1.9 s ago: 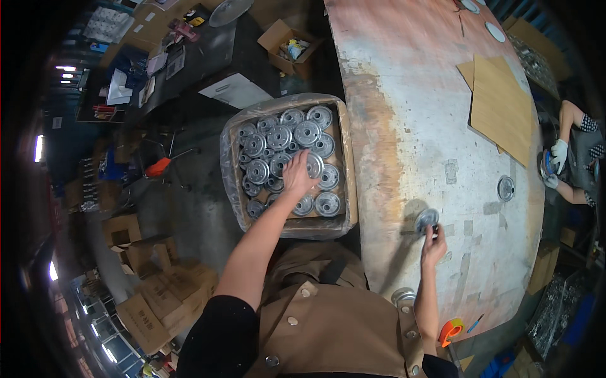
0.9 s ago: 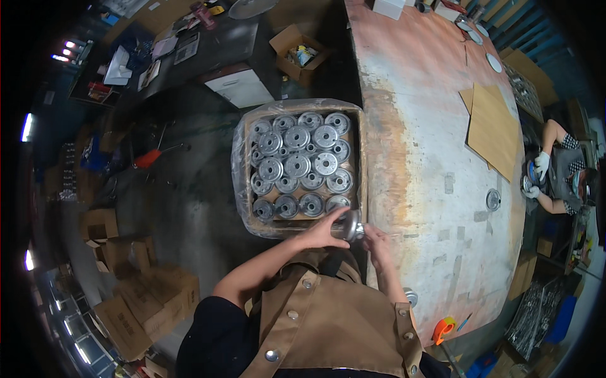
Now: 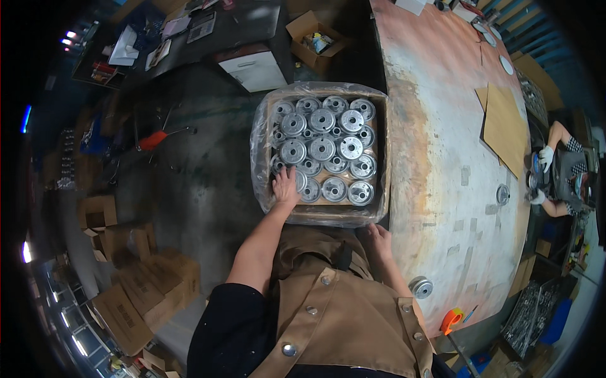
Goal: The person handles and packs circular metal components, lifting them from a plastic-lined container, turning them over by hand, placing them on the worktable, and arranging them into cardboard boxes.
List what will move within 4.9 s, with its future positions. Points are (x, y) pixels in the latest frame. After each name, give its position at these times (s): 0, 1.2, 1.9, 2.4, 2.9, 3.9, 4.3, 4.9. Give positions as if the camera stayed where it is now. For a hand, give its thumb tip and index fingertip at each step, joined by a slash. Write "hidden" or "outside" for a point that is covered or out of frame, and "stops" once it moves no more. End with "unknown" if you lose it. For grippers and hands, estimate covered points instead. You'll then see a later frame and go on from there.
round chrome metal disc: (503, 195) (503, 195) (501, 193) (472, 206) (387, 209) (322, 177) stops
left hand: (298, 194)/(292, 166) (293, 197)/(282, 180) (311, 207)/(302, 193) (355, 198)/(350, 187) (388, 231)/(390, 190) (320, 190)/(327, 165) (321, 191)/(328, 165) (315, 193)/(320, 173)
right hand: (371, 223)/(365, 229) (432, 221)/(429, 221) (499, 197)/(505, 198) (474, 210)/(469, 209) (391, 210)/(384, 214) (375, 235)/(369, 236) (378, 229)/(373, 231) (368, 235)/(364, 235)

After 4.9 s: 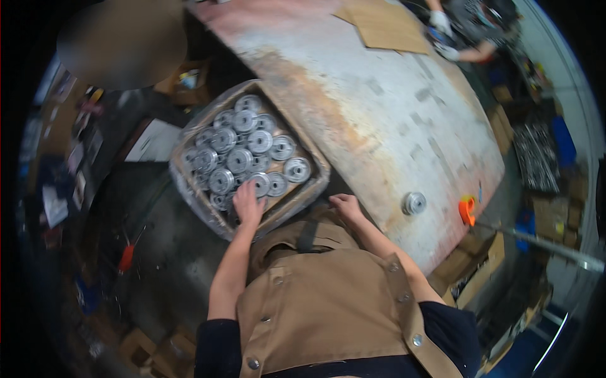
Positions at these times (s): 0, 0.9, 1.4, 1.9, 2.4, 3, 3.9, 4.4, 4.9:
left hand: (263, 199)/(253, 180) (246, 241)/(241, 237) (319, 222)/(330, 215) (342, 235)/(352, 220) (337, 238)/(347, 217) (337, 231)/(357, 212) (338, 237)/(355, 221) (319, 215)/(345, 209) (299, 191)/(319, 190)
right hand: (331, 197)/(329, 200) (318, 217)/(319, 218) (346, 274)/(341, 255) (358, 290)/(344, 279) (359, 292)/(340, 279) (360, 290)/(340, 263) (342, 291)/(330, 269) (339, 201)/(336, 186) (379, 156)/(382, 150)

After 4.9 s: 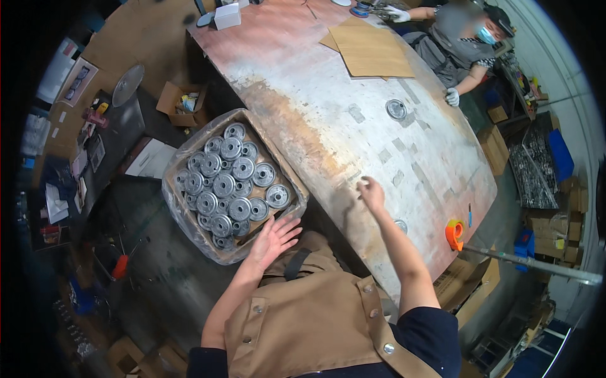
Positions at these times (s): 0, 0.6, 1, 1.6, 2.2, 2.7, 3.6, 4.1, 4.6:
round chrome metal disc: (397, 110) (396, 110) (393, 113) (318, 173) (231, 245) (244, 228) (267, 192) stops
left hand: (271, 216)/(292, 216) (261, 207)/(275, 204) (276, 199)/(287, 198) (271, 201)/(284, 200) (231, 245)/(235, 245) (247, 227)/(246, 224) (232, 250)/(235, 248) (209, 249)/(209, 247) (196, 256)/(198, 255)
right hand: (359, 184)/(363, 177) (398, 112)/(406, 109) (400, 117)/(396, 120) (330, 175)/(326, 180) (243, 236)/(247, 228) (253, 228)/(265, 223) (270, 193)/(284, 188) (297, 220)/(307, 222) (272, 253)/(277, 258)

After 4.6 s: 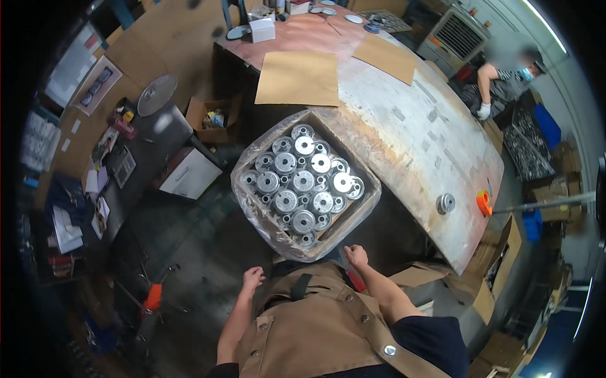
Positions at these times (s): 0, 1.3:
left hand: (260, 268)/(261, 266) (247, 201)/(242, 206)
right hand: (346, 246)/(350, 251) (378, 191)/(372, 194)

